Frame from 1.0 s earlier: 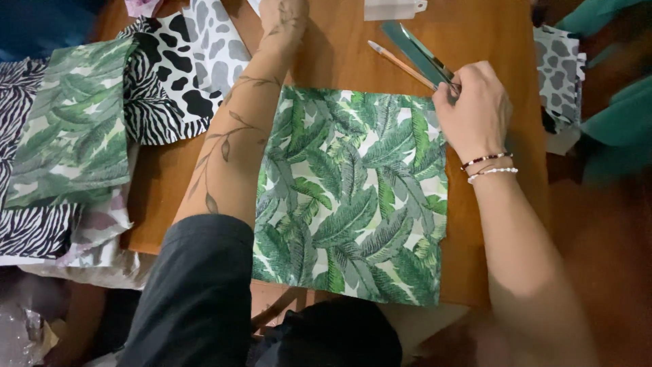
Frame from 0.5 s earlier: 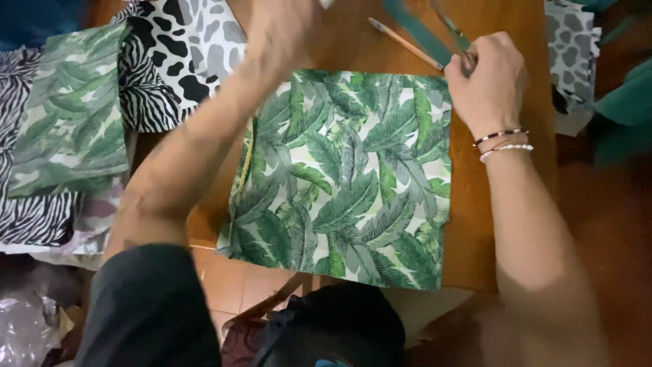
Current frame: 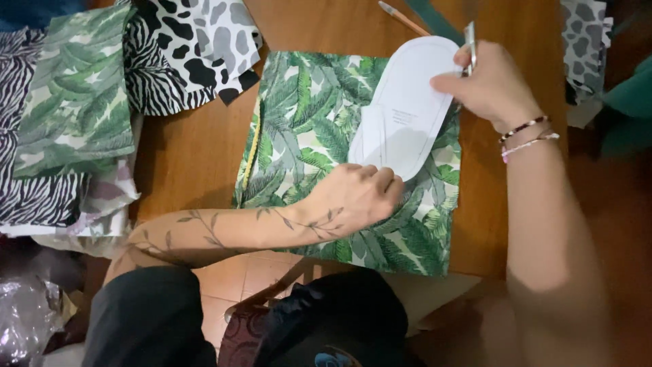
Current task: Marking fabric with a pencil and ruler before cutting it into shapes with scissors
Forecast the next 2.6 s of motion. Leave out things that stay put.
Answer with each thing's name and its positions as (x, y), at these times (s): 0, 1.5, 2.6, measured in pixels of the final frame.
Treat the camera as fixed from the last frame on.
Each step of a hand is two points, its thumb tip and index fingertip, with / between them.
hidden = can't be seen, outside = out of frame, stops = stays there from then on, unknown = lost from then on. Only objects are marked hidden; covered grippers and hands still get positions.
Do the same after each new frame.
oval white paper template: (416, 105) (372, 97) (359, 103)
metal scissors: (470, 51) (464, 53) (369, 101)
left hand: (383, 183)/(380, 192) (334, 156)/(336, 155) (166, 238)/(183, 236)
right hand: (435, 85)/(458, 70) (449, 82)/(469, 86) (376, 108)/(373, 95)

